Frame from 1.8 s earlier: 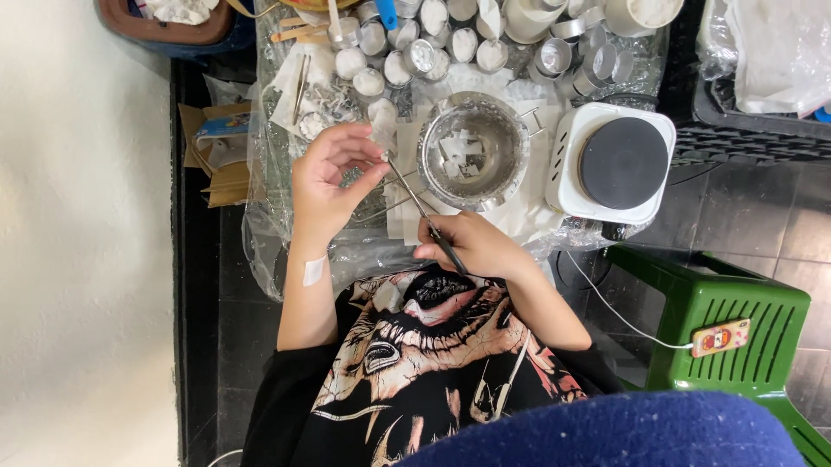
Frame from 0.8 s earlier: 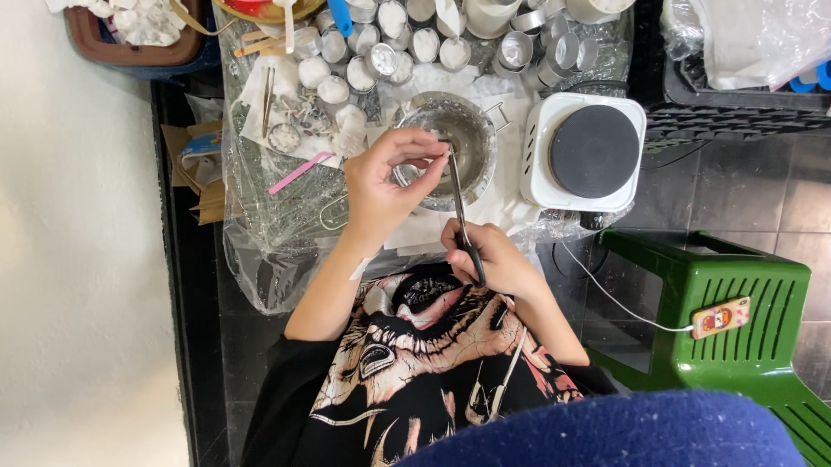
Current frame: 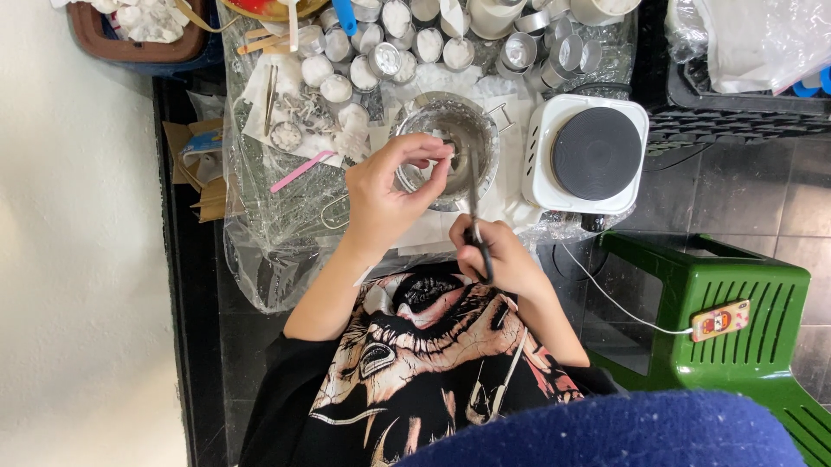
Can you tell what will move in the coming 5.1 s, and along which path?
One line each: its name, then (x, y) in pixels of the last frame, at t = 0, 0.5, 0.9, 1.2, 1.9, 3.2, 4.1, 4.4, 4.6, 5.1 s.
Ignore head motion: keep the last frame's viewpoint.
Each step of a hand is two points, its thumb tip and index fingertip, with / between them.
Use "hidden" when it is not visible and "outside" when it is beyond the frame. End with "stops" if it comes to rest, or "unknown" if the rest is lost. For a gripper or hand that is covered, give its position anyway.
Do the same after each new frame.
black-handled scissors: (474, 211) (519, 169) (516, 169) (516, 169) (506, 153) (513, 153) (523, 160) stops
tiny wax scrap: (451, 149) (464, 185) (461, 190) (459, 186) hidden hidden hidden hidden hidden hidden
narrow white wax strip: hidden hidden hidden hidden hidden (452, 169) (459, 179) stops
left hand: (445, 160)/(437, 142) (459, 194)/(454, 175) (453, 197)/(454, 181) (453, 198)/(451, 176) (429, 153)/(433, 134) (437, 176)/(431, 148) (441, 184)/(447, 162) (443, 188)/(446, 167) (445, 190)/(446, 170) (450, 193)/(446, 177)
right hand: (462, 253)/(466, 254) (470, 192)/(469, 189) (465, 194)/(469, 196) (465, 194)/(468, 196) (466, 174)/(470, 180) (463, 179)/(466, 178) (470, 184)/(471, 184) (472, 181)/(473, 181) stops

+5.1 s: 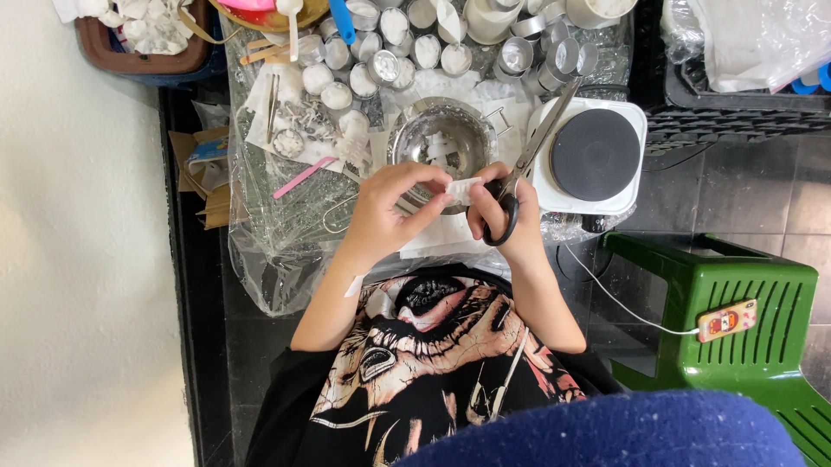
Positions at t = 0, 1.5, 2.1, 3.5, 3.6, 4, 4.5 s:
narrow white wax strip: (462, 189) (476, 183) (474, 175) (468, 157) (471, 165) (469, 170) (467, 176)
left hand: (450, 199)/(445, 183) (395, 160)/(395, 157) (281, 144)/(276, 134) (449, 157)/(445, 153) (450, 166)/(455, 162) (462, 186)/(453, 169) (452, 178)/(452, 159)
right hand: (476, 186)/(477, 189) (487, 181)/(489, 184) (483, 177)/(487, 178) (481, 178)/(478, 172) (489, 172)/(485, 170) (485, 180)/(486, 183) (488, 184)/(485, 185)

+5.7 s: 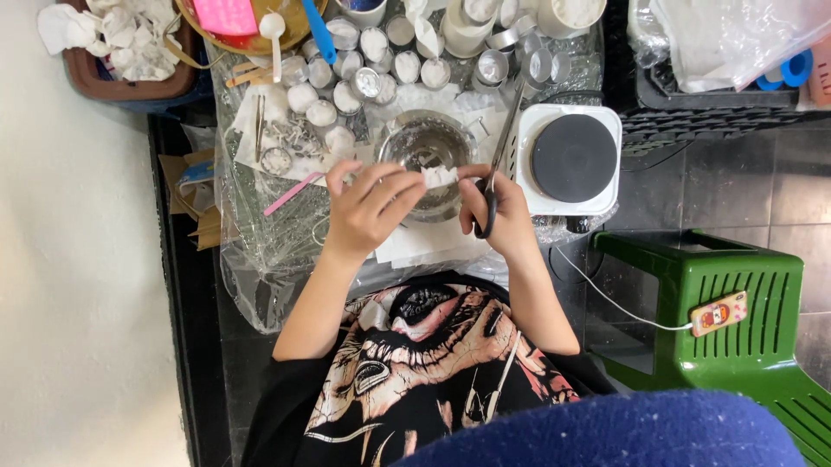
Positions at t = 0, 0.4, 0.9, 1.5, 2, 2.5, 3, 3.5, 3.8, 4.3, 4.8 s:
black-handled scissors: (497, 161) (502, 166) (494, 164) (501, 164) (468, 175) (503, 176) (510, 172) (509, 169) (495, 171) stops
wide jagged white wax piece: hidden hidden (332, 159) (327, 166) (396, 164) (432, 181) (438, 182) (436, 181) (425, 164) (433, 177) (431, 178)
left hand: (419, 188)/(419, 188) (426, 187)/(418, 188) (433, 188)/(421, 163) (336, 173)/(316, 159) (386, 182)/(377, 160) (416, 194)/(415, 180) (420, 196)/(429, 181) (417, 192)/(422, 195) (411, 183)/(418, 176) (425, 196)/(428, 175) (423, 199)/(426, 177)
right hand: (463, 183)/(457, 179) (459, 190)/(461, 189) (456, 184)/(459, 191) (460, 186)/(460, 187) (430, 205)/(426, 197) (452, 197)/(456, 195) (465, 188)/(464, 186) (463, 184)/(462, 183) (446, 199)/(449, 187) (457, 193)/(458, 193) (453, 196)/(455, 193)

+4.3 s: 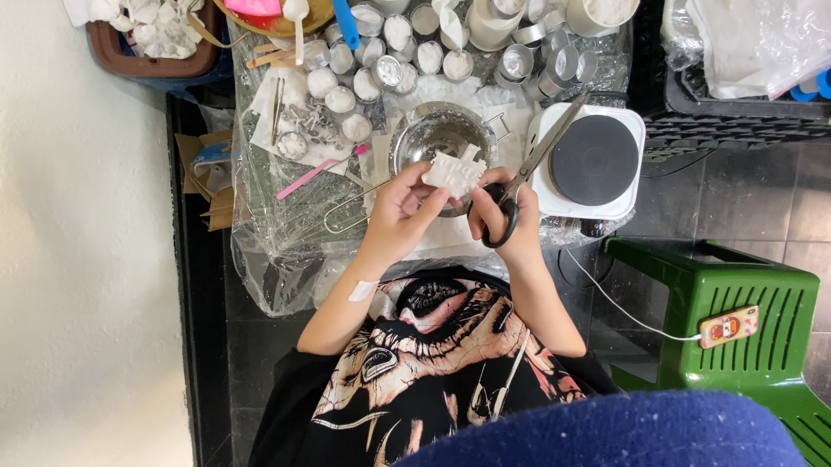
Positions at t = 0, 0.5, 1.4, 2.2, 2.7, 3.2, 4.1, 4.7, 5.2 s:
black-handled scissors: (525, 173) (521, 173) (458, 214) (449, 214) (452, 211) (454, 216) (461, 216) (457, 209) (468, 207)
wide jagged white wax piece: (454, 173) (452, 173) (444, 166) (437, 162) (429, 160) (436, 171) (427, 153) hidden hidden
left hand: (444, 192)/(449, 171) (443, 194)/(446, 172) (429, 182)/(416, 177) (426, 180)/(412, 182) (421, 179)/(410, 183) (427, 177)/(416, 184) (427, 168)/(426, 166) (427, 186)/(429, 159) (456, 208)/(452, 156)
right hand: (476, 190)/(477, 190) (472, 194)/(474, 190) (428, 257)/(437, 229) (428, 253)/(432, 240) (434, 250)/(443, 245) (432, 244)/(450, 248) (444, 243)/(455, 247) (439, 239)/(440, 248) (477, 224)/(444, 244)

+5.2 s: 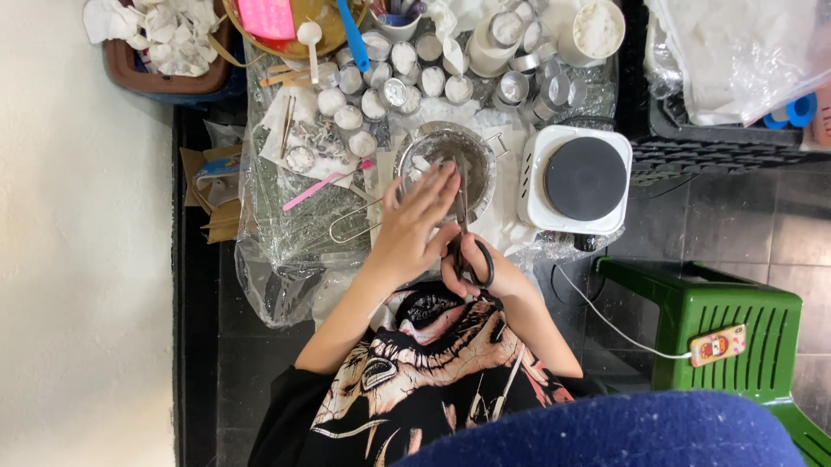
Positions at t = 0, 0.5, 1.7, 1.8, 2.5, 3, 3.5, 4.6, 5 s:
black-handled scissors: (464, 221) (463, 223) (481, 222) (455, 216) (475, 194) (480, 198) (507, 167) (520, 154) (521, 152)
pink silicone mold: (267, 17) (267, 17) (267, 17) (267, 17) (267, 17) outside outside (436, 122) (433, 126)
left hand: (452, 222)/(449, 172) (447, 203)/(433, 176) (216, 68)/(198, 62) (227, 77)/(204, 76) (287, 46)/(283, 14) (294, 31)/(288, 24) (341, 85)/(338, 64) (411, 145)/(404, 129) (428, 161)/(416, 111)
right hand: (473, 236)/(440, 257) (496, 245)/(447, 264) (436, 259)/(470, 205) (424, 241)/(455, 186) (479, 217)/(485, 173) (481, 224)/(489, 181) (448, 189)/(465, 165) (463, 171)/(484, 155) (459, 172)/(482, 152)

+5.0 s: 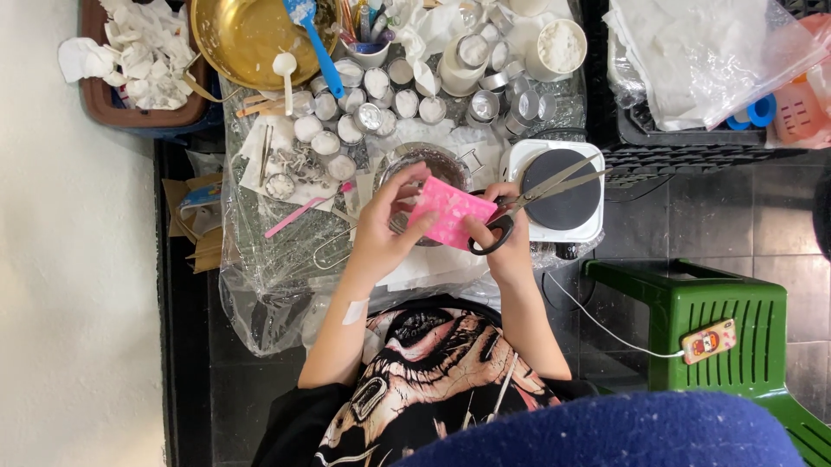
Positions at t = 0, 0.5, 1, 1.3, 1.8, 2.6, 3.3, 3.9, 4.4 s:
black-handled scissors: (526, 198) (536, 196) (532, 188) (536, 190) (532, 189) (534, 193) (533, 194) (529, 190) (527, 168)
pink silicone mold: (451, 214) (434, 209) stops
left hand: (436, 216)/(421, 167) (431, 214)/(420, 190) (444, 211)/(442, 194) (457, 215)/(452, 194) (456, 212)/(451, 193) (460, 213)/(454, 192) (462, 215)/(456, 197) (459, 210)/(451, 194) (418, 200)/(421, 182)
right hand: (465, 220)/(487, 198) (478, 208)/(500, 185) (472, 208)/(492, 183) (474, 209)/(497, 185) (475, 209)/(494, 183) (472, 208)/(497, 187) (473, 208)/(498, 189) (467, 209)/(493, 184) (472, 187)/(488, 151)

